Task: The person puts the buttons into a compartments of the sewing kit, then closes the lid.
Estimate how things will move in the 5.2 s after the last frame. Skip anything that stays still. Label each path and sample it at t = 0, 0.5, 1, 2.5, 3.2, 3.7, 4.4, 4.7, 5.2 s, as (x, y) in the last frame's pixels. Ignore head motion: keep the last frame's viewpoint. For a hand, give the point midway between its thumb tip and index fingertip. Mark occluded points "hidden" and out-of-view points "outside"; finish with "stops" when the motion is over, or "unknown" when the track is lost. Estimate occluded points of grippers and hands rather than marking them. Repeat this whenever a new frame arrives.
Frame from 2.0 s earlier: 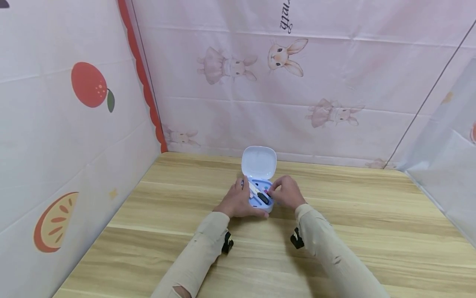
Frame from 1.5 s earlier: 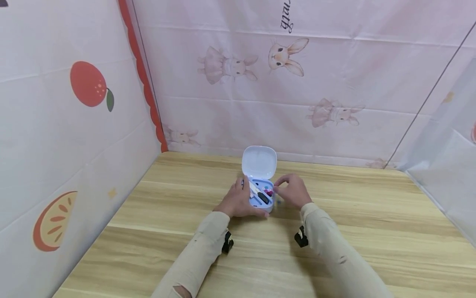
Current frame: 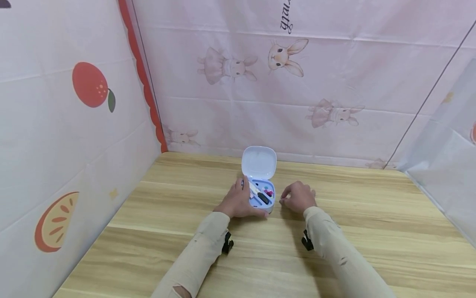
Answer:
small button: (282, 202) (282, 202) (282, 202) (267, 192) hidden hidden hidden hidden hidden
left hand: (253, 193) (253, 193) (253, 193) (253, 194) (253, 193) (253, 193) (240, 167) (232, 161) (232, 158)
right hand: (278, 200) (279, 201) (280, 202) (266, 191) (267, 190) (268, 190) (280, 171) (290, 164) (288, 163)

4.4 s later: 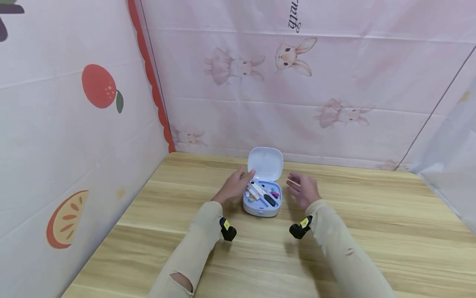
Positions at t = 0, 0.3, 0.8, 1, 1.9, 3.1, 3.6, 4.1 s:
light blue sewing kit case with hinged lid: (264, 183) (264, 183) (264, 183) (264, 183) (264, 183) (264, 187) (265, 191) (265, 193)
left hand: (246, 168) (239, 161) (239, 158) (241, 159) (241, 159) (244, 163) (248, 168) (249, 173)
right hand: (287, 172) (297, 165) (295, 164) (293, 164) (292, 163) (282, 166) (278, 171) (277, 175)

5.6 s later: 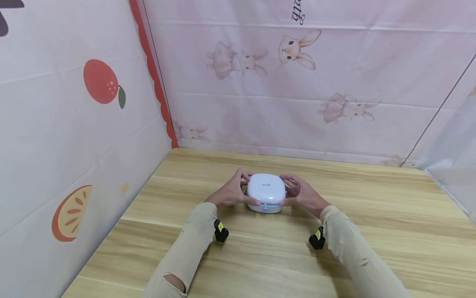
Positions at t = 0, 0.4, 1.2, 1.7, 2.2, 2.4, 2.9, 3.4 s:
left hand: (251, 191) (251, 191) (257, 184) (258, 186) (260, 187) (260, 188) (259, 187) (259, 182)
right hand: (276, 188) (277, 188) (267, 190) stops

